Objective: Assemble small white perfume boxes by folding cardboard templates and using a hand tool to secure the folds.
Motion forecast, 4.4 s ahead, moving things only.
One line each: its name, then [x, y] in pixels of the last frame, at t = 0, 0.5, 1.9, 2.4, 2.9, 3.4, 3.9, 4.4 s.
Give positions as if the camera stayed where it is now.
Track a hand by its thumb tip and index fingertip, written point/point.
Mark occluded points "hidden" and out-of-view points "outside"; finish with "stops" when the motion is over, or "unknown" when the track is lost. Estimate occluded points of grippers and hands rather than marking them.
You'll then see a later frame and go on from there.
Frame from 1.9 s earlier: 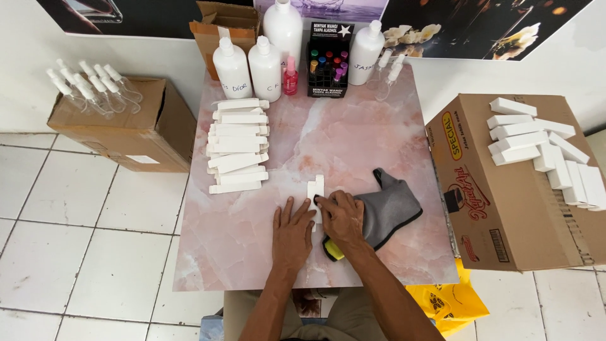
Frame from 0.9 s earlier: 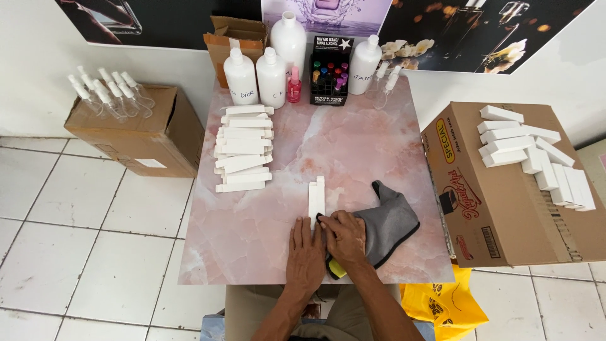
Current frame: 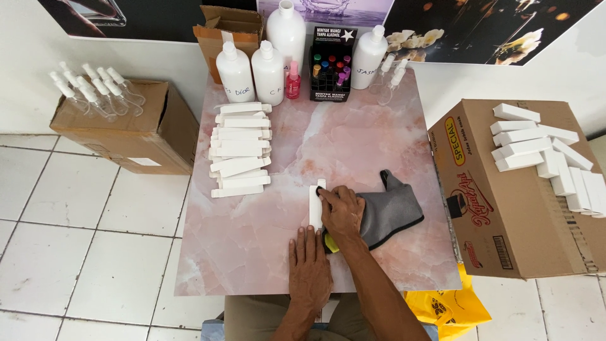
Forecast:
grey cloth with black trim and yellow underside: [384, 212] [384, 209] [385, 203] [390, 229] [391, 225] [386, 208] [386, 220] [383, 205]
right hand: [325, 196]/[320, 191] [330, 196]/[327, 188] [327, 186]/[324, 182] [327, 229]/[321, 224] [329, 212]/[322, 205] [330, 198]/[323, 192] [325, 225]/[314, 222] [321, 194]/[313, 190]

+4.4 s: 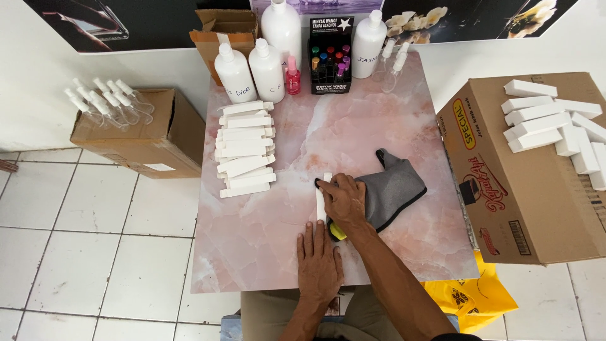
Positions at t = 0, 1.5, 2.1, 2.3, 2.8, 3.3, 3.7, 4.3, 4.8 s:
flat white cardboard box template: [321, 201] [326, 196] [326, 195] [326, 194] [327, 188] [339, 205] stops
grey cloth with black trim and yellow underside: [388, 193] [397, 202] [394, 175] [399, 176] [428, 217] [430, 217] [417, 210] [410, 209] [412, 195]
left hand: [337, 249]/[326, 225] [338, 246]/[329, 224] [337, 243]/[329, 220] [339, 230]/[328, 213] [331, 207]/[323, 204] [327, 221]/[327, 209] [332, 227]/[335, 223] [332, 227]/[336, 224] [331, 221]/[337, 220]
right hand: [325, 186]/[317, 182] [338, 212]/[329, 212] [334, 171]/[326, 169] [345, 167]/[340, 160] [365, 204]/[362, 201] [366, 208]/[362, 200] [349, 207]/[343, 206] [347, 222]/[339, 216] [348, 194]/[343, 189]

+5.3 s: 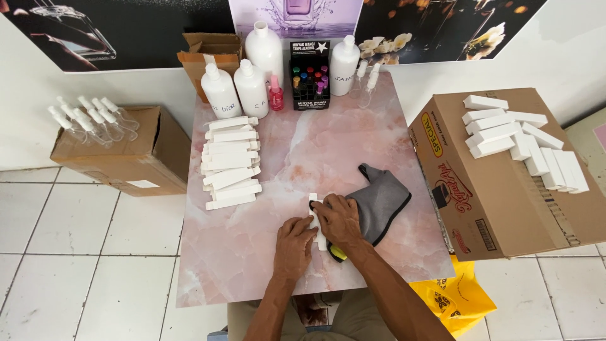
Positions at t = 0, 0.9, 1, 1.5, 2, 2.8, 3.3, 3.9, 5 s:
grey cloth with black trim and yellow underside: [377, 204] [378, 216] [378, 217] [378, 223] [381, 226] [376, 210] [373, 199] [374, 209] [376, 202]
left hand: [309, 236]/[316, 231] [306, 235]/[309, 213] stops
right hand: [320, 210]/[313, 206] [320, 238]/[316, 238] [319, 237]/[316, 237] [318, 245]/[315, 246] [321, 235]/[318, 236] [318, 223]/[312, 223] [312, 204]/[309, 198] [318, 233]/[311, 233] [319, 210]/[312, 207]

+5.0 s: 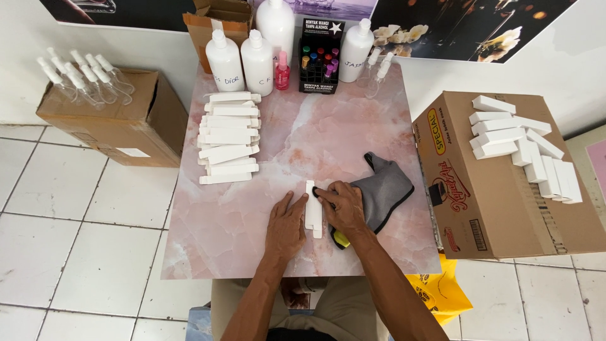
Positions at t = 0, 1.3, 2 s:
flat white cardboard box template: [313, 209] [314, 211] [314, 222]
grey cloth with black trim and yellow underside: [380, 194] [399, 231] [388, 224]
left hand: [299, 218]/[307, 197] [308, 212]/[302, 198] [304, 230]/[310, 225]
right hand: [322, 197]/[314, 193] [344, 219]/[339, 214] [325, 218]/[320, 216]

